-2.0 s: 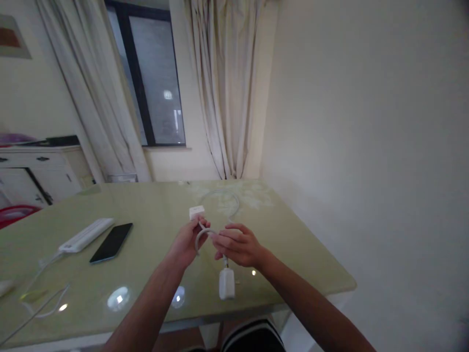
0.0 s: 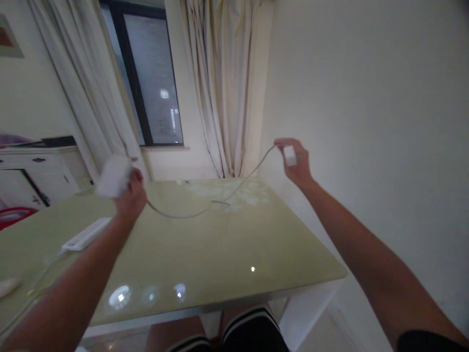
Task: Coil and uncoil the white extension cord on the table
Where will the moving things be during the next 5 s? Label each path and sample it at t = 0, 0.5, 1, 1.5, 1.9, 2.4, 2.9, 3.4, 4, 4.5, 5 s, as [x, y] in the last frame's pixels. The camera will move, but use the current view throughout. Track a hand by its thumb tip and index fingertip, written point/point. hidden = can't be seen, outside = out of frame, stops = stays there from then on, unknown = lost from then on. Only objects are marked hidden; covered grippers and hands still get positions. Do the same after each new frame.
white extension cord with socket block and plug: [205, 209] [223, 218] [231, 218] [230, 214] [230, 214] [219, 213] [211, 222] [209, 233] [217, 235] [207, 222] [203, 222]
right hand: [281, 146]/[276, 144] [215, 219]/[215, 224] [215, 220]/[213, 221] [223, 213]/[227, 213] [228, 210]/[237, 203] [222, 216]/[230, 209] [210, 236]/[217, 221] [212, 231]/[220, 237] [222, 218]/[220, 227] [232, 235]/[237, 243] [290, 202]/[297, 209]

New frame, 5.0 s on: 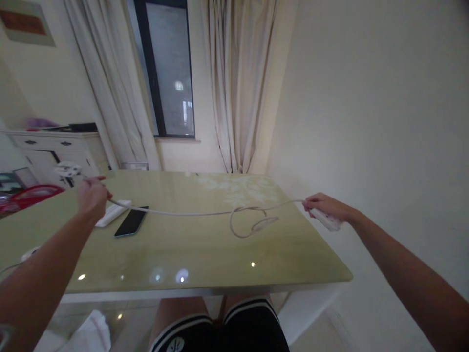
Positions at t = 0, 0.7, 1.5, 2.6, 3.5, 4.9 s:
white extension cord with socket block and plug: [213, 213] [220, 207] [227, 210] [227, 204] [225, 208] [226, 203]
right hand: [300, 202]/[306, 209] [221, 213]/[222, 220] [235, 207]/[227, 210] [243, 203]/[240, 199] [235, 207]/[232, 205] [235, 208]/[235, 199]

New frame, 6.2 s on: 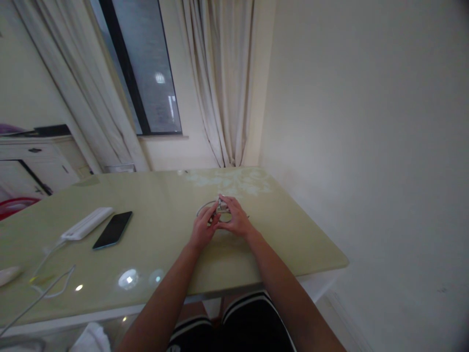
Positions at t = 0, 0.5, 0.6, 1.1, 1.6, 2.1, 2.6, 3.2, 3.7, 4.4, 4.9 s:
white extension cord with socket block and plug: [219, 206] [220, 209] [221, 210] [222, 206] [220, 208] [221, 211] [206, 227] [202, 231] [208, 226] [216, 215] [216, 215]
left hand: [218, 217]/[218, 203] [217, 215]/[220, 204] [218, 215]/[220, 204] [224, 219]/[224, 222] [213, 219]/[214, 205] [222, 223]/[222, 213] [200, 247]/[202, 243] [189, 244]/[187, 251] [193, 233]/[184, 245] [208, 209]/[208, 207] [202, 210]/[201, 210]
right hand: [214, 228]/[219, 196] [215, 225]/[219, 199] [215, 224]/[219, 199] [225, 211]/[232, 197] [224, 210]/[231, 199] [217, 218]/[221, 207] [218, 216]/[224, 220] [227, 219]/[239, 220] [249, 214]/[260, 217] [234, 195]/[233, 194] [237, 202]/[234, 203]

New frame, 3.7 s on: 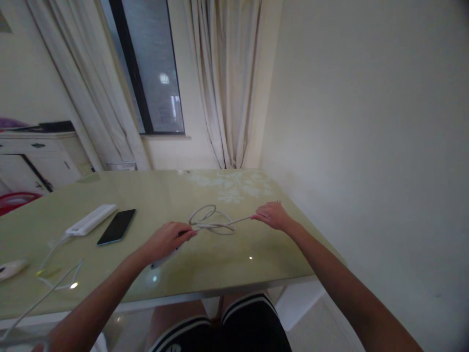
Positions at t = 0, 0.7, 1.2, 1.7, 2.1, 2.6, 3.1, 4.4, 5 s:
white extension cord with socket block and plug: [211, 225] [218, 215] [218, 215] [220, 214] [220, 214] [220, 215] [220, 215] [218, 215] [214, 219]
left hand: [198, 232]/[188, 243] [211, 208]/[210, 206] [205, 210]/[204, 210] [202, 208]/[203, 206] [202, 206]/[202, 205] [203, 206]/[202, 208] [204, 207]/[204, 208] [200, 207]/[198, 207] [195, 206]/[195, 202]
right hand: [251, 215]/[262, 219] [237, 196]/[235, 195] [239, 203]/[236, 204] [247, 198]/[243, 203] [246, 199]/[244, 201] [244, 200]/[243, 201] [243, 201]/[242, 204] [233, 212]/[238, 204] [229, 208]/[230, 203]

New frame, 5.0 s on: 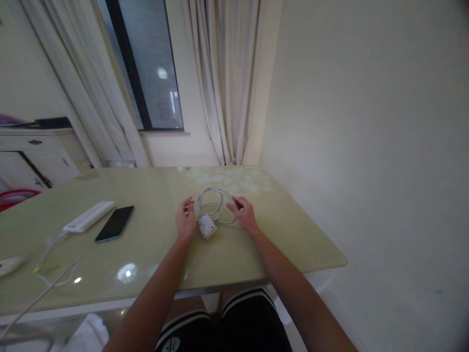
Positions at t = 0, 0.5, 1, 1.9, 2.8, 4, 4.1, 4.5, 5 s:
white extension cord with socket block and plug: [213, 215] [210, 219] [177, 197] [169, 198] [205, 209] [222, 204] [222, 204] [222, 202] [216, 202]
left hand: [194, 203]/[193, 199] [196, 203]/[192, 201] [159, 190]/[157, 194] [191, 207]/[177, 198] [181, 202]/[193, 203] [210, 211]/[206, 202] [210, 211]/[205, 202] [210, 211]/[205, 200] [200, 206]/[196, 195]
right hand: [228, 204]/[229, 199] [227, 205]/[227, 202] [227, 202]/[227, 198] [229, 199]/[227, 201] [228, 201]/[233, 197] [236, 193]/[238, 193] [236, 193]/[238, 192] [231, 195]/[237, 190] [219, 206]/[228, 194]

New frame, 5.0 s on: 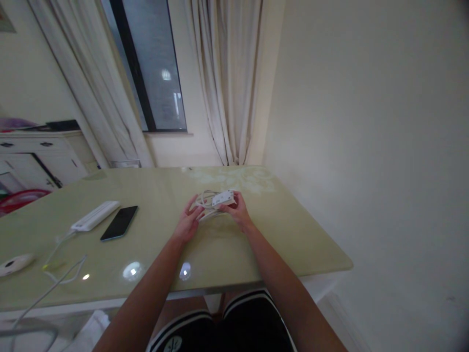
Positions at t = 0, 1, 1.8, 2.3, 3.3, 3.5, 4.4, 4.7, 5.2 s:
white extension cord with socket block and plug: [218, 202] [217, 205] [213, 207] [207, 207] [208, 212] [207, 215] [208, 210] [212, 210] [206, 214]
left hand: [203, 206]/[198, 196] [207, 208]/[204, 205] [210, 214]/[209, 204] [172, 201]/[177, 200] unknown
right hand: [221, 207]/[230, 195] [214, 215]/[221, 199] [213, 215]/[217, 196] [235, 195]/[234, 198] [250, 193]/[249, 198] [231, 200]/[231, 200] [250, 188]/[249, 191] [267, 186]/[266, 196] [267, 190]/[264, 193]

